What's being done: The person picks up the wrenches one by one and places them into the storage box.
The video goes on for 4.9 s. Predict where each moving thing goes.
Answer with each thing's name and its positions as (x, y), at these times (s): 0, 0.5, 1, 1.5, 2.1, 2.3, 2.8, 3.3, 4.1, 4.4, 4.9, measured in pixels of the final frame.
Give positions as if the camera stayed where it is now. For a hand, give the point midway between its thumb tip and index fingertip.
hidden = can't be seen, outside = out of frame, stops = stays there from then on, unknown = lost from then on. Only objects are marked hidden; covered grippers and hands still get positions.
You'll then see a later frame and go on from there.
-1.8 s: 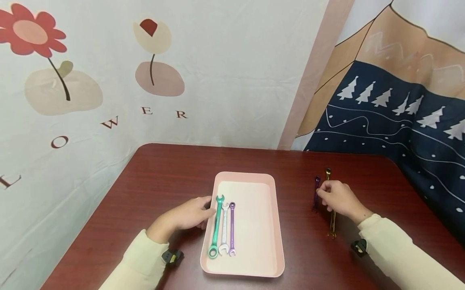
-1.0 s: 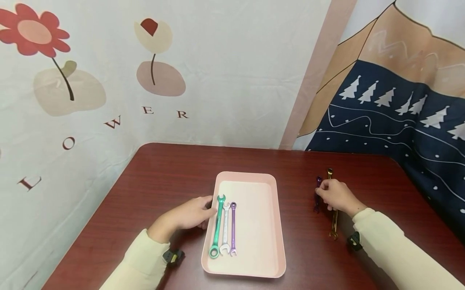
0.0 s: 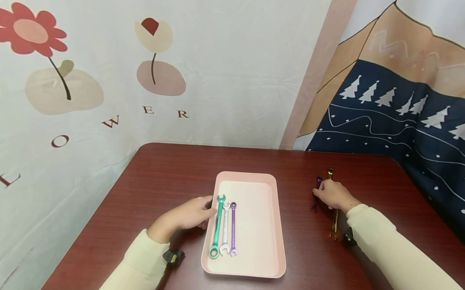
dark purple wrench: (317, 194) (316, 195) (317, 197) (318, 197) (318, 197) (318, 197) (317, 196) (312, 197) (299, 199) (295, 201) (287, 205)
right hand: (312, 195) (312, 196) (313, 196) (313, 197) (313, 196) (314, 195) (313, 194) (308, 195) (295, 198) (290, 200) (281, 205)

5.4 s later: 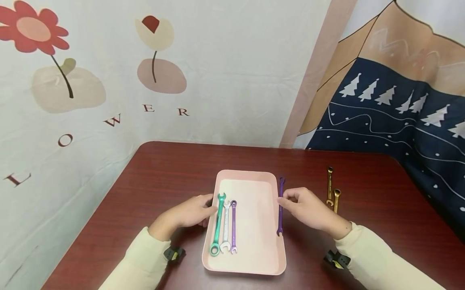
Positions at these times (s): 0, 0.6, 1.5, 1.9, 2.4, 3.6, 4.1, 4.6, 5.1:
dark purple wrench: (280, 206) (261, 210) (244, 220) (244, 222) (243, 224) (242, 228) stops
right hand: (274, 207) (254, 212) (239, 222) (238, 224) (235, 225) (235, 228) stops

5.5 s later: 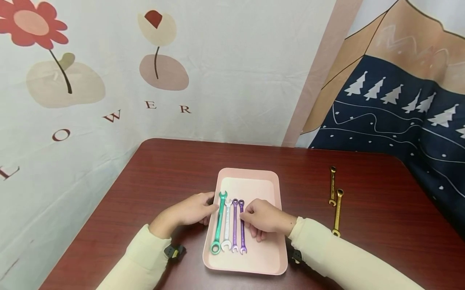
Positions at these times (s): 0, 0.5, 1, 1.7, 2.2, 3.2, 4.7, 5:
right hand: (238, 224) (247, 198) (264, 187) (287, 176) (299, 171) (320, 177) (326, 190) (327, 190)

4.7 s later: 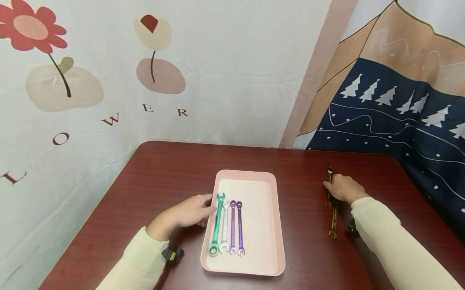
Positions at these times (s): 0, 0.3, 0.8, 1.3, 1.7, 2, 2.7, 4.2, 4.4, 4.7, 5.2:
gold wrench: (330, 187) (330, 187) (328, 188) (331, 189) (331, 189) (330, 189) (321, 187) (295, 197) (293, 198) (289, 199) (287, 202)
right hand: (323, 191) (324, 191) (322, 192) (323, 191) (324, 190) (324, 191) (314, 186) (285, 195) (283, 196) (278, 197) (273, 199)

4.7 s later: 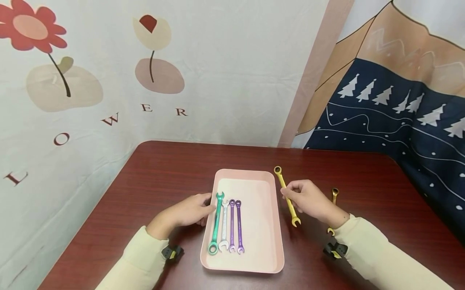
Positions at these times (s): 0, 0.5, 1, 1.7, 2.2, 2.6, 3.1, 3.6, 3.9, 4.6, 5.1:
gold wrench: (287, 197) (283, 198) (274, 203) (258, 214) (255, 218) (255, 220) (254, 223) (249, 228) stops
right hand: (277, 196) (272, 198) (263, 204) (248, 216) (246, 220) (247, 222) (245, 223) stops

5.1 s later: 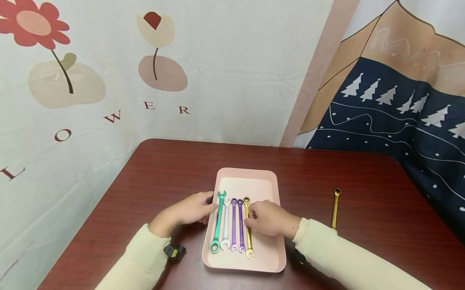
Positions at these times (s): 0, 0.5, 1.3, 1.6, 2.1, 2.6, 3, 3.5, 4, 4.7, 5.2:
gold wrench: (335, 212) (335, 212) (335, 212) (335, 212) (335, 212) (335, 212) (335, 212) (339, 216) (338, 214) (339, 216) (342, 218)
right hand: (243, 223) (251, 215) (280, 205) (293, 203) (306, 202) (321, 201) (330, 206) (330, 210) stops

